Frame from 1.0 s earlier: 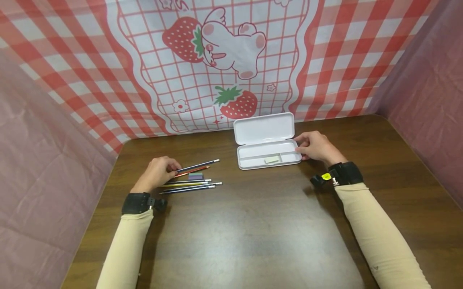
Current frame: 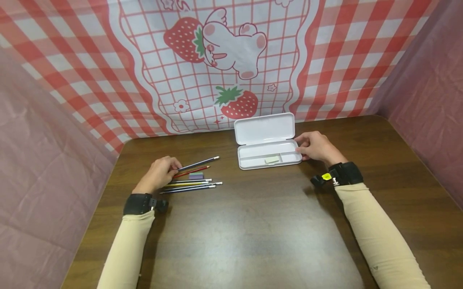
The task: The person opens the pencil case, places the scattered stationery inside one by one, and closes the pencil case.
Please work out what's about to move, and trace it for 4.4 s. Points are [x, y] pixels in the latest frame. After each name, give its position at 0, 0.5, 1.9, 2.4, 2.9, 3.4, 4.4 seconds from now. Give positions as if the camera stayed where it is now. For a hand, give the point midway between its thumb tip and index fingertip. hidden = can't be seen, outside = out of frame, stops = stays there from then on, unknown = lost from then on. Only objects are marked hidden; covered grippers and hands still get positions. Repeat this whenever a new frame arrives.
blue striped pencil with white eraser tip: [194, 165] [195, 164] [197, 156] [194, 154] [191, 149] [194, 149] [207, 148]
left hand: [184, 170] [186, 168] [186, 161] [184, 159] [179, 154] [182, 153] [196, 150]

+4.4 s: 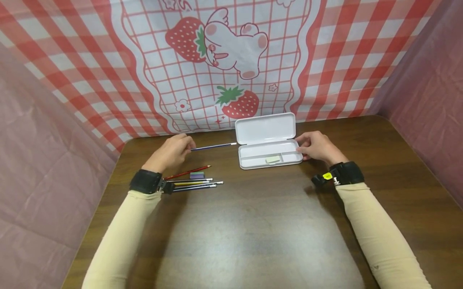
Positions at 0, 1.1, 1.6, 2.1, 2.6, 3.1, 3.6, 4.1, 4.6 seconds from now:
blue striped pencil with white eraser tip: [208, 148] [231, 144] [240, 144] [246, 144] [253, 143] [263, 143] [267, 141] [266, 147] [268, 150]
left hand: [197, 149] [220, 144] [227, 144] [232, 144] [238, 144] [248, 142] [253, 139] [254, 144] [258, 148]

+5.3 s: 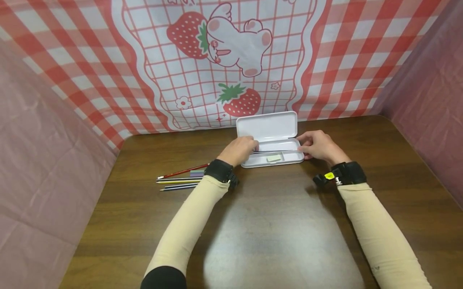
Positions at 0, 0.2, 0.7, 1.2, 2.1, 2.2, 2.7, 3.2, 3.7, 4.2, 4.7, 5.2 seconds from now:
left hand: [259, 150] [258, 150] [258, 149] [258, 150] [263, 143] [263, 141] [262, 142] [258, 145] [251, 147] [241, 150] [229, 154] [217, 158]

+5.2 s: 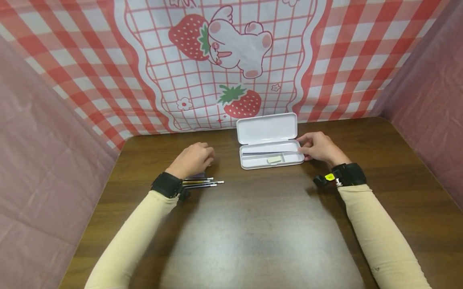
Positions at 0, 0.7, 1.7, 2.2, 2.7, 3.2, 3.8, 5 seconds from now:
red pencil: [184, 173] [184, 173] [184, 173] [188, 171] [187, 171] [188, 170] [187, 169] [186, 158]
left hand: [218, 159] [206, 162] [193, 167] [193, 170] [193, 170] [193, 170] [192, 168] [190, 158]

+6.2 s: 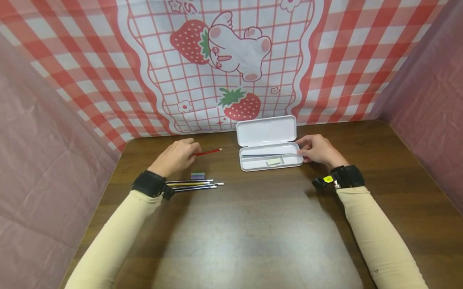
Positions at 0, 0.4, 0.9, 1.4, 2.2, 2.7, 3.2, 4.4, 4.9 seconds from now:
red pencil: [197, 154] [203, 152] [215, 149] [226, 147] [242, 148] [250, 147] [259, 146] [267, 150] [269, 152]
left hand: [202, 154] [209, 151] [220, 148] [232, 147] [248, 146] [256, 147] [265, 146] [272, 150] [274, 151]

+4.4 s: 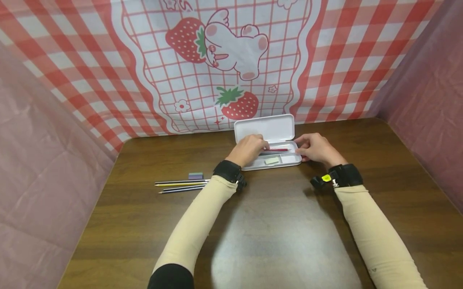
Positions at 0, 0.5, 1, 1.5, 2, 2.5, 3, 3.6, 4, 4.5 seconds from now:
left hand: [270, 149] [272, 150] [272, 151] [272, 151] [274, 147] [272, 142] [271, 138] [265, 144] [258, 147] [253, 150]

